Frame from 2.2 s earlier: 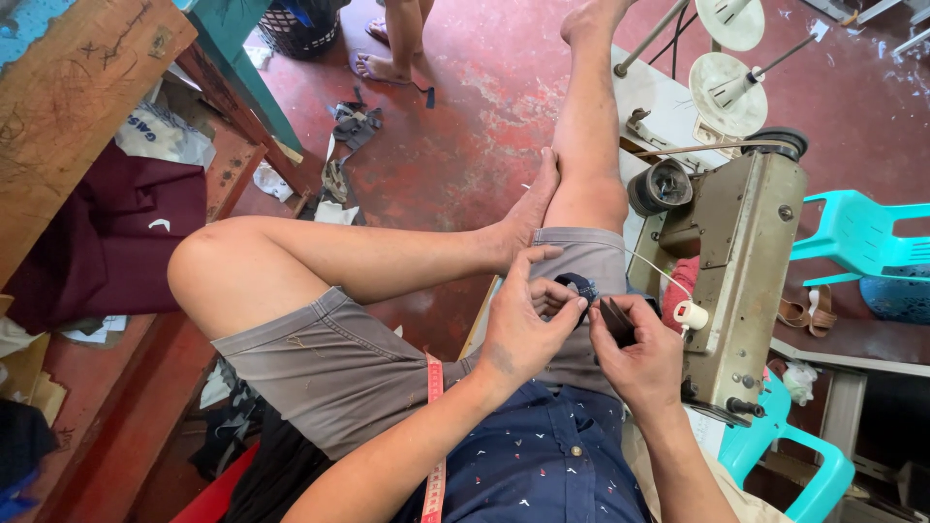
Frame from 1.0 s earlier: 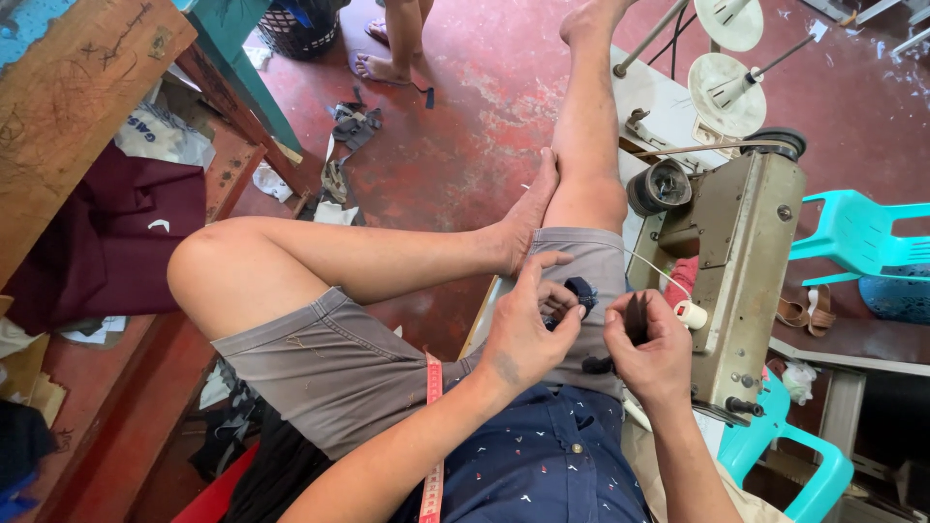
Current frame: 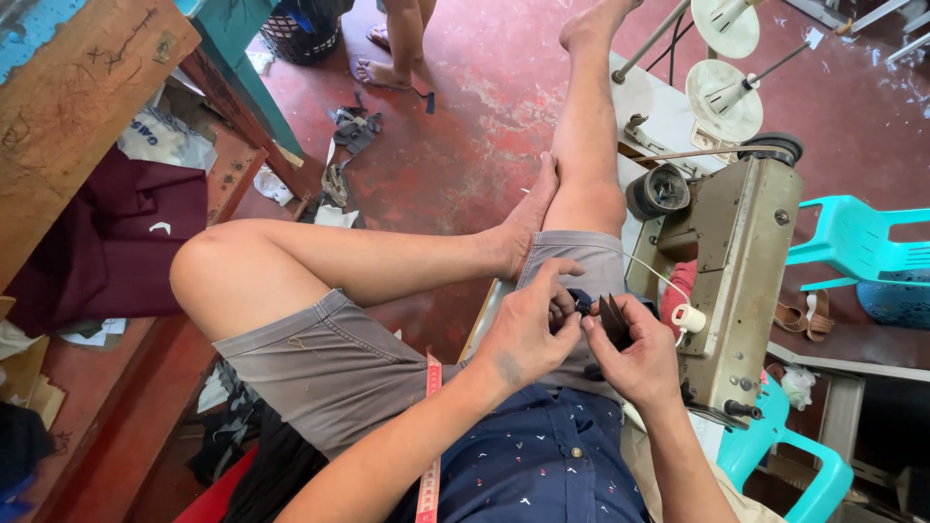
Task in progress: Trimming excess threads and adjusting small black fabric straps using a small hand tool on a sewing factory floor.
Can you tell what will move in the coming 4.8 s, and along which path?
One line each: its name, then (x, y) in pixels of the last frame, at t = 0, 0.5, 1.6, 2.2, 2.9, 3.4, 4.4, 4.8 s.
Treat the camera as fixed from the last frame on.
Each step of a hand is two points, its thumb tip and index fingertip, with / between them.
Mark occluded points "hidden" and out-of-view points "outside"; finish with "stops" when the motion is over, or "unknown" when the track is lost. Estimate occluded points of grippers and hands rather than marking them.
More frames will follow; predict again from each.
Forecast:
left hand: (572, 319)/(580, 274) (570, 321)/(579, 278) (565, 318)/(581, 279) (570, 299)/(562, 259) (572, 306)/(580, 305) (572, 307)/(579, 306) (578, 314)/(580, 314) (575, 320)/(576, 316)

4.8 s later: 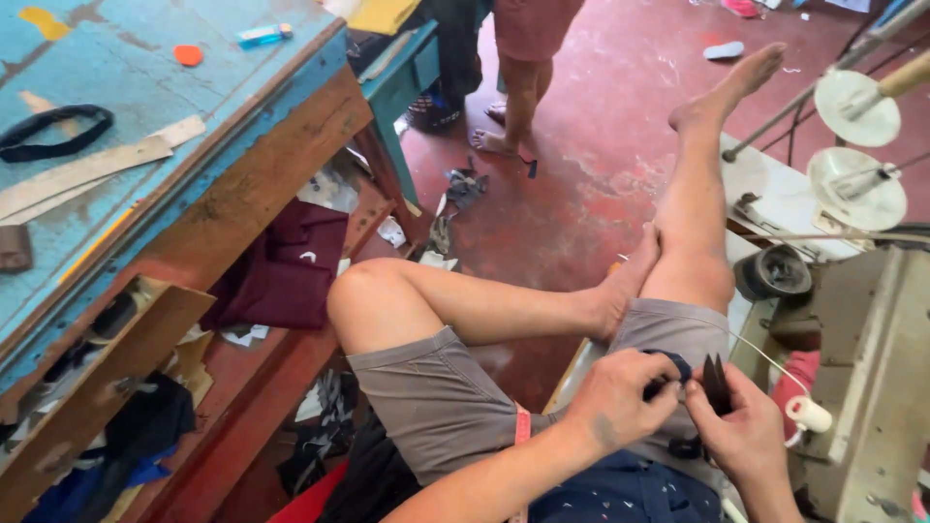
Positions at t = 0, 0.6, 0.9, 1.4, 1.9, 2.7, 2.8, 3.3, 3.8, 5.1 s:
small dark navy fabric strap: (676, 365) (683, 362) (688, 368) (681, 359) (680, 358) (684, 360) (687, 362) (685, 356) (689, 367) (652, 390)
black-handled metal scissors: (716, 395) (725, 400) (727, 402) (720, 406) (726, 409) (743, 413) (733, 411) (720, 398) (739, 399) (699, 397)
left hand: (676, 390)/(677, 386) (681, 380)/(681, 382) (683, 381)/(683, 385) (674, 368)/(681, 368) (673, 365)/(679, 364) (675, 365)/(681, 367) (679, 367)/(686, 370) (675, 351)/(679, 357) (683, 380)/(682, 375) (650, 374)/(651, 371)
right hand: (694, 391)/(696, 388) (697, 381)/(697, 381) (706, 386)/(706, 384) (690, 390)/(692, 388) (700, 392)/(699, 385) (720, 396)/(719, 391) (707, 392)/(708, 385) (695, 389)/(694, 383) (712, 380)/(712, 371) (679, 389)/(684, 379)

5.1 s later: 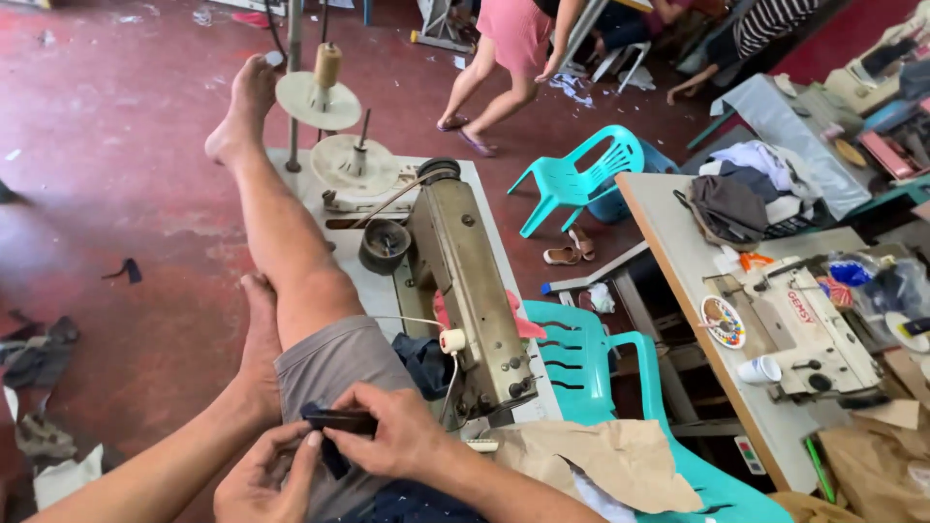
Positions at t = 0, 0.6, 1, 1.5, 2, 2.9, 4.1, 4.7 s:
small dark navy fabric strap: (325, 443) (339, 402) (335, 402) (332, 400) (322, 403) (328, 406) (321, 406) (322, 427)
black-handled metal scissors: (353, 421) (387, 402) (383, 397) (382, 399) (388, 400) (386, 395) (383, 402) (373, 401)
left hand: (313, 432)/(314, 427) (333, 415)/(333, 407) (328, 416)/(332, 408) (327, 417)/(332, 407) (319, 417)/(324, 407) (321, 415)/(326, 409) (316, 417)/(320, 410) (306, 427)/(308, 426)
right hand: (333, 432)/(333, 417) (363, 408)/(358, 398) (356, 400)/(356, 400) (358, 401)/(358, 402) (360, 405)/(359, 401) (360, 396)/(357, 398) (365, 404)/(363, 405) (346, 408)/(352, 404)

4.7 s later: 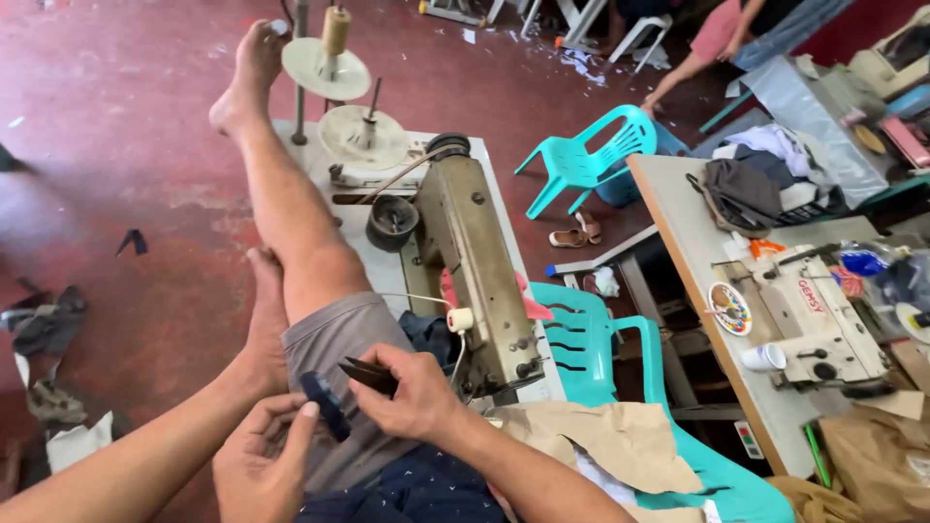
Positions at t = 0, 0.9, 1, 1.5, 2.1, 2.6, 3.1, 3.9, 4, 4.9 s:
small dark navy fabric strap: (325, 405) (312, 396) (307, 391) (311, 394) (341, 380) (331, 380) (336, 382) (324, 384) (330, 381) (317, 387)
black-handled metal scissors: (378, 381) (365, 394) (360, 398) (362, 400) (386, 384) (392, 384) (387, 381) (394, 379) (388, 383) (379, 387)
left hand: (310, 404)/(312, 403) (315, 401)/(311, 404) (313, 401)/(311, 407) (325, 406)/(323, 404) (339, 400)/(339, 392) (324, 387)/(337, 388) (330, 393)/(340, 395) (323, 394)/(334, 398) (322, 396)/(333, 398) (326, 399)/(335, 405)
right hand: (350, 387)/(357, 383) (336, 411)/(349, 404) (334, 416)/(348, 410) (339, 416)/(347, 413) (359, 398)/(356, 388) (363, 392)/(357, 381) (365, 381)/(361, 381) (371, 378)/(367, 384) (363, 383)/(358, 388) (361, 385)/(358, 389)

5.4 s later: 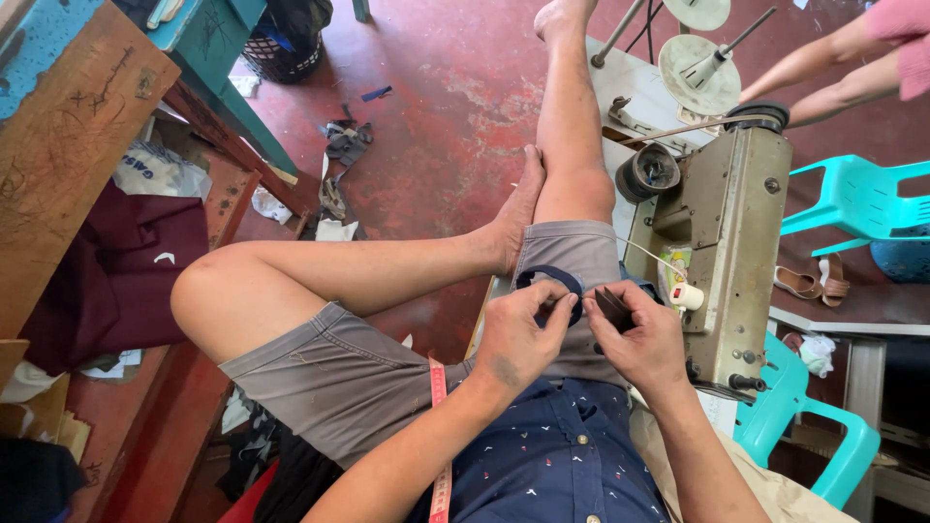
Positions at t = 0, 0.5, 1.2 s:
left hand: (570, 296)/(573, 304) (560, 297)/(568, 305) (557, 293)/(555, 281)
right hand: (590, 303)/(589, 302) (606, 295)/(607, 291) (583, 312)/(584, 307)

